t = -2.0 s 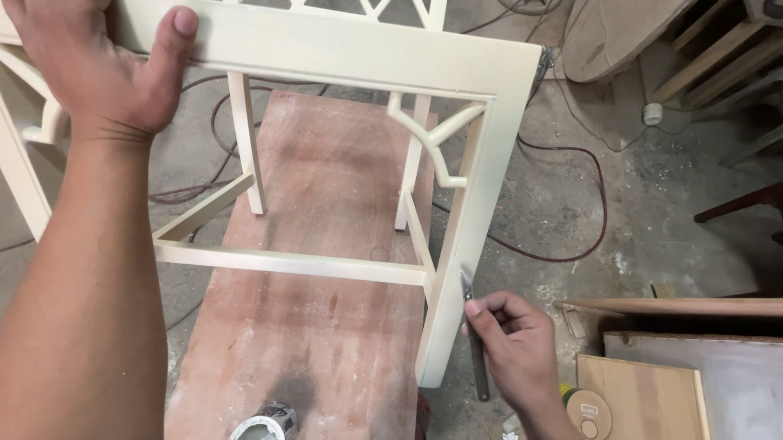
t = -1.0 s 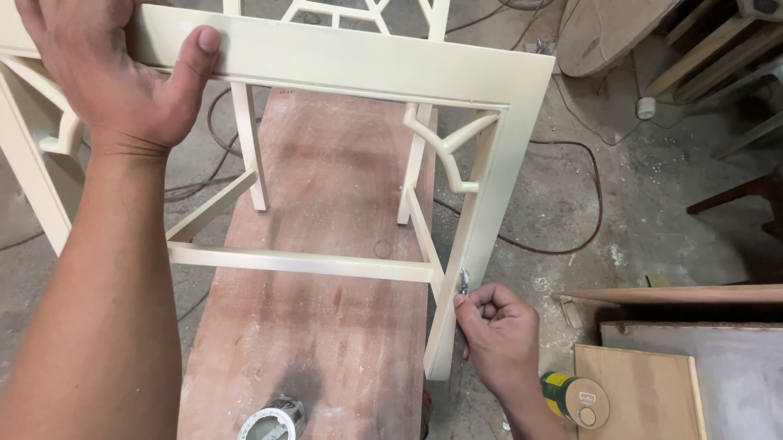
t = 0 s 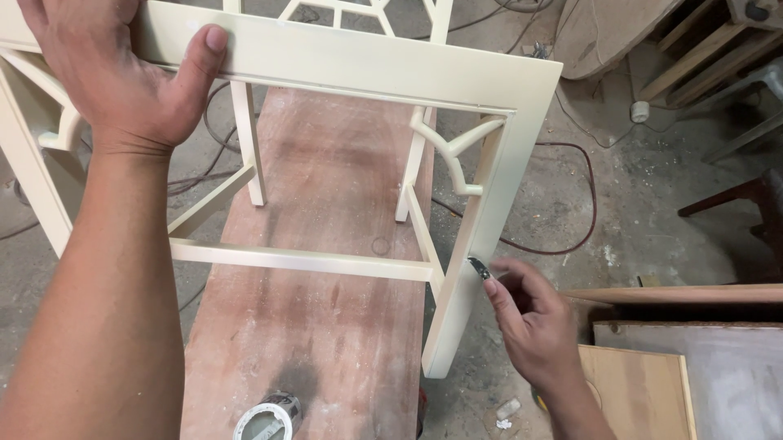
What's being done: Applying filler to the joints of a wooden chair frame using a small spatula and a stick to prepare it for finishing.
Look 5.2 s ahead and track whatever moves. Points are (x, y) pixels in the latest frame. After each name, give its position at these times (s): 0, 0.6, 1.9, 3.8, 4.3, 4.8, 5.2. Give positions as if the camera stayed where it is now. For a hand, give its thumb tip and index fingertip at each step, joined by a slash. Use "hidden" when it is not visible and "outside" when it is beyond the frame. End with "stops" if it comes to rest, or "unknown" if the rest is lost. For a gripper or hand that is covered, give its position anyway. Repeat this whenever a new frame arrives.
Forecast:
cream wooden chair frame: (303, 144) (304, 144) hidden hidden (314, 118) (317, 135) (316, 135)
small metal spatula: (502, 296) (500, 284) (524, 319) (511, 339) (527, 322) (556, 266) (548, 201)
right hand: (490, 286)/(489, 278) (489, 289)/(477, 267) (518, 326)/(509, 311) (502, 340)/(495, 331) (521, 324)/(513, 316) (545, 271)/(544, 253) (540, 211)/(533, 197)

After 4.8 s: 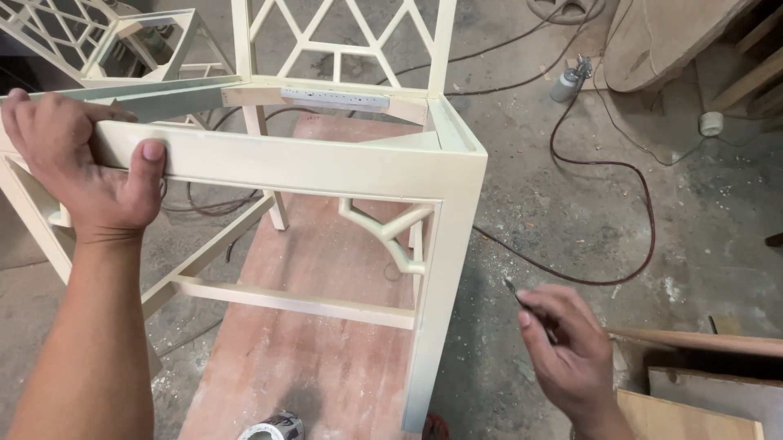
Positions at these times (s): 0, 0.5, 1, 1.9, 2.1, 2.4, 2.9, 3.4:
cream wooden chair frame: (288, 177) (288, 177) (290, 173) (288, 168) (286, 163) (286, 174) (280, 177) (263, 177)
small metal spatula: (533, 313) (511, 246) (517, 258) (526, 252) (540, 229) (547, 208) (548, 208) (547, 200)
left hand: (150, 147)/(106, 143) (152, 147)/(125, 138) (155, 140)/(119, 135) (157, 135)/(122, 130) (156, 135)/(125, 129) (153, 150)/(123, 142) (156, 156)/(127, 145) (160, 159)/(128, 146)
right hand: (523, 318)/(521, 298) (505, 256)/(492, 242) (520, 264)/(488, 245) (521, 260)/(505, 244) (533, 238)/(522, 219) (538, 218)/(531, 195) (539, 213)/(528, 195) (541, 204)/(528, 184)

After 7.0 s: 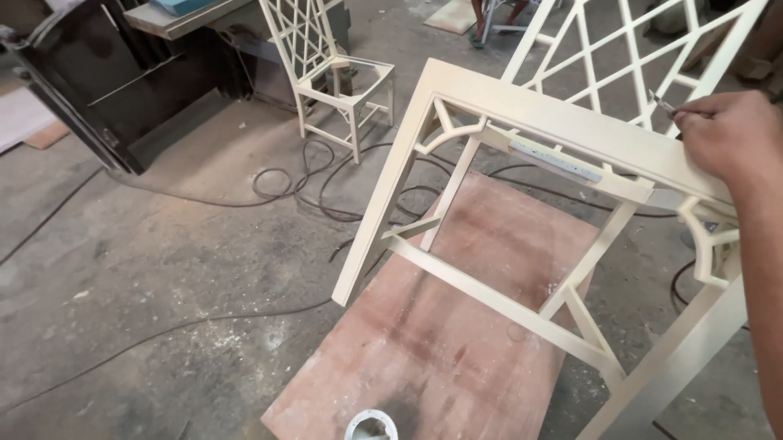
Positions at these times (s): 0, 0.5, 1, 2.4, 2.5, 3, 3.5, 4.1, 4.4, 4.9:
cream wooden chair frame: (551, 183) (560, 184) (540, 233) (491, 339) (489, 335) (474, 342) stops
small metal spatula: (673, 112) (673, 128) (663, 224) outside outside outside outside outside outside outside
right hand: (682, 113)/(675, 113) (678, 139)/(673, 136) (669, 227)/(651, 218) outside outside outside outside outside outside outside

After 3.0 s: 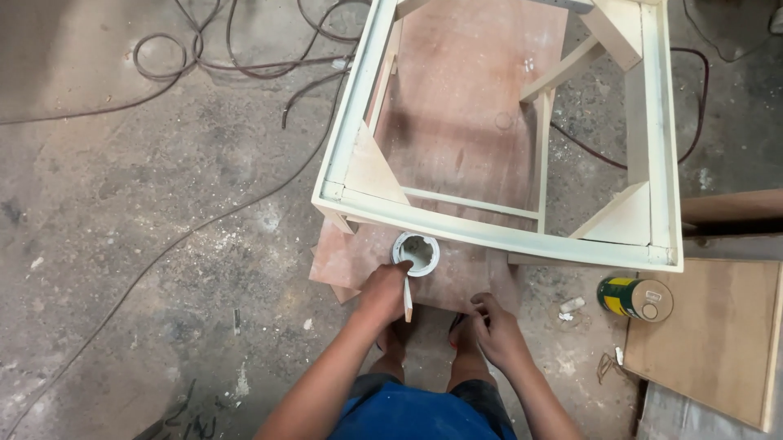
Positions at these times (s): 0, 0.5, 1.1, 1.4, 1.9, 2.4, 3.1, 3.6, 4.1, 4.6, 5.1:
small metal spatula: (482, 317) (442, 277) (446, 282) (451, 279) (452, 273) (448, 272) (447, 275) (446, 278) (446, 276) (444, 274) (464, 309)
long wooden stirring stick: (406, 291) (389, 266) (376, 262) (374, 272) (353, 307) (377, 280) (372, 274) (353, 318) (354, 321) (358, 320) (381, 303)
left hand: (412, 283)/(411, 277) (400, 258)/(404, 249) (391, 259)/(400, 254) (392, 263)/(399, 256) (365, 299)/(372, 286) (391, 267)/(398, 261) (388, 264)/(396, 257) (362, 308)/(368, 294) (363, 310)/(367, 297) (367, 310)/(371, 297) (419, 316)/(399, 301)
right hand: (477, 314)/(472, 302) (444, 281)/(434, 267) (447, 283)/(440, 265) (455, 287)/(447, 267) (448, 270)/(444, 260) (447, 272)/(442, 257) (447, 275)/(441, 258) (442, 274)/(438, 267) (443, 274)/(437, 267) (437, 275)/(432, 269) (459, 301)/(453, 295)

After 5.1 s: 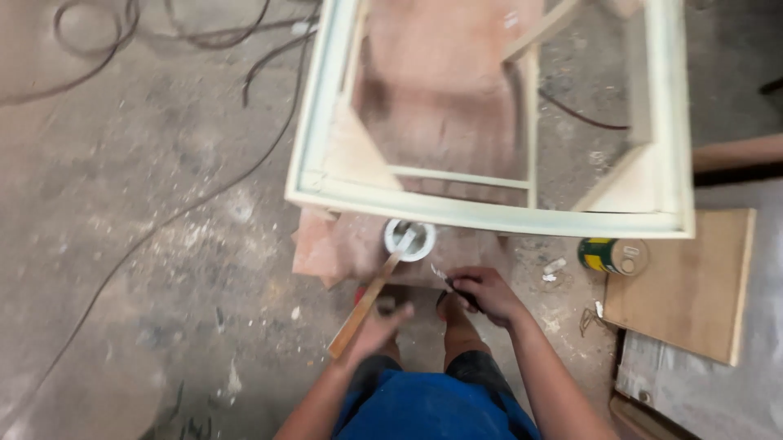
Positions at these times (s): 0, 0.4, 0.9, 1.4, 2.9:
cream wooden chair frame: (495, 86) (495, 86) (527, 79) (513, 77) (504, 84)
small metal spatula: (460, 291) (563, 358) (593, 336) (587, 291) (598, 290)
left hand: (417, 306)/(392, 290) (504, 274)/(544, 221) (562, 229)/(500, 237) (543, 227)/(493, 216) (532, 234)/(491, 210)
right hand: (455, 284)/(447, 278) (561, 345)/(556, 341) (597, 307)/(588, 312) (594, 253)/(582, 253) (597, 254)/(590, 260)

